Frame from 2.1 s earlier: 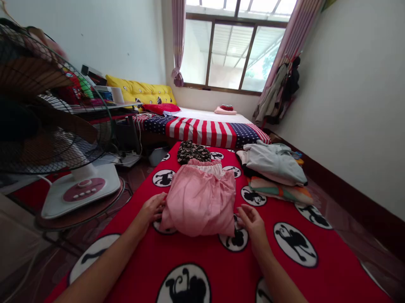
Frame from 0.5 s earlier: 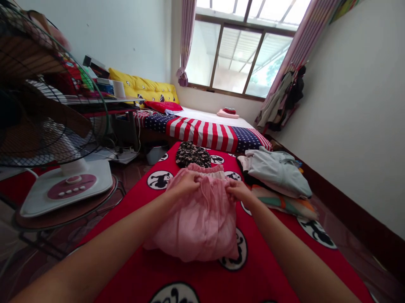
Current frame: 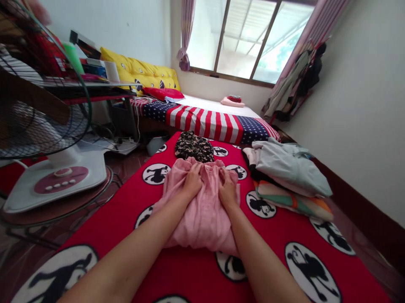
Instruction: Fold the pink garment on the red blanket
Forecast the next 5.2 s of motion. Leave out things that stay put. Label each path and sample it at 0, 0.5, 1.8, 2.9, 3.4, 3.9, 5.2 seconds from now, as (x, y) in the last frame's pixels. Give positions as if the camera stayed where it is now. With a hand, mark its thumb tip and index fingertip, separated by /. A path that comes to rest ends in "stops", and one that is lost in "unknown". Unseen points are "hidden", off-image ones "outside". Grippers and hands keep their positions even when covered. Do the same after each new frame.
pink button-up garment: (202, 205) (202, 205) (200, 204) (201, 205) (201, 205) (200, 204) (194, 204)
left hand: (201, 176)/(207, 166) (195, 175)/(203, 173) (204, 181)/(214, 175) (206, 176)/(207, 168) (203, 172)/(207, 178) (205, 176)/(199, 160) (209, 229)/(198, 233)
right hand: (217, 178)/(220, 166) (214, 172)/(210, 174) (215, 176)/(212, 176) (222, 177)/(215, 176) (213, 175)/(211, 175) (206, 178)/(207, 174) (205, 181)/(204, 180)

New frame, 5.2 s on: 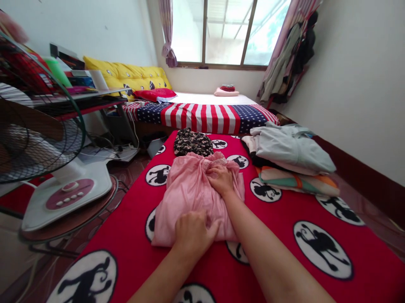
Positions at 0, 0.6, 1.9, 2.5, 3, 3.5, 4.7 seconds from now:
left hand: (217, 220)/(207, 225) (203, 215)/(200, 223) (202, 200)/(200, 201) (205, 191)/(215, 181) (204, 176)/(208, 168) (204, 177)/(210, 169) (199, 237)/(207, 218)
right hand: (207, 175)/(207, 174) (208, 175)/(207, 174) (205, 175)/(207, 174) (208, 175)/(210, 161) (209, 175)/(212, 162) (210, 187)/(207, 179) (213, 235)/(209, 230)

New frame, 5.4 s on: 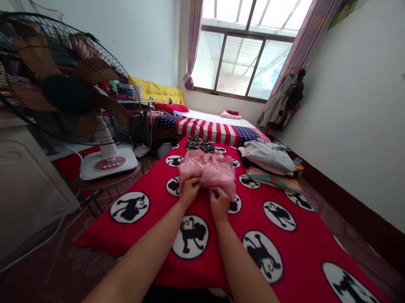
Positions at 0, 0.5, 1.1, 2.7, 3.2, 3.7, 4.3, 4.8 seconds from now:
pink button-up garment: (208, 172) (207, 170) (206, 172) (206, 175) (212, 201) (204, 204) (203, 202) (205, 201)
left hand: (203, 182)/(206, 182) (205, 187)/(204, 183) (208, 197)/(214, 184) unknown
right hand: (212, 192)/(209, 189) (211, 194)/(211, 180) (223, 195)/(221, 189) (232, 188)/(219, 180) (249, 158)/(241, 157) (236, 183)/(237, 181) (222, 222)/(216, 217) (213, 224)/(210, 221)

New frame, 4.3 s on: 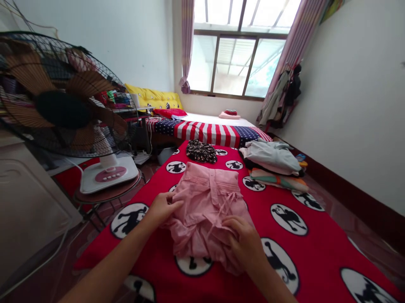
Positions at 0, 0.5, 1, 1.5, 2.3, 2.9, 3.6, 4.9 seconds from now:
left hand: (185, 202)/(184, 201) (196, 231)/(206, 227) (186, 228)/(191, 216) (186, 233)/(191, 238) (201, 194)/(206, 191) (206, 195)/(207, 195) (210, 193)/(210, 193) (212, 194)/(213, 194)
right hand: (228, 231)/(222, 225) (220, 234)/(216, 231) (212, 219)/(208, 217) (216, 225)/(208, 223) (211, 197)/(215, 193) (208, 192)/(216, 194) (218, 192)/(217, 191) (216, 192)/(214, 194)

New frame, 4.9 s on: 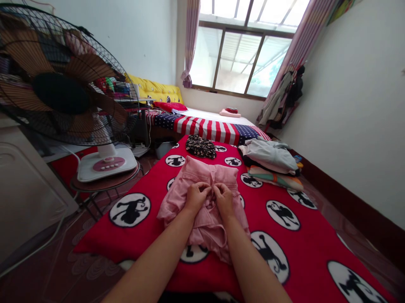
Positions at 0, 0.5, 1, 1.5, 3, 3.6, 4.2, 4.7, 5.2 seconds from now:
left hand: (211, 188)/(212, 189) (210, 188)/(211, 188) (209, 188)/(210, 188) (210, 189)/(211, 188) (208, 189)/(207, 186) (209, 189)/(213, 185) (198, 181)/(201, 178) stops

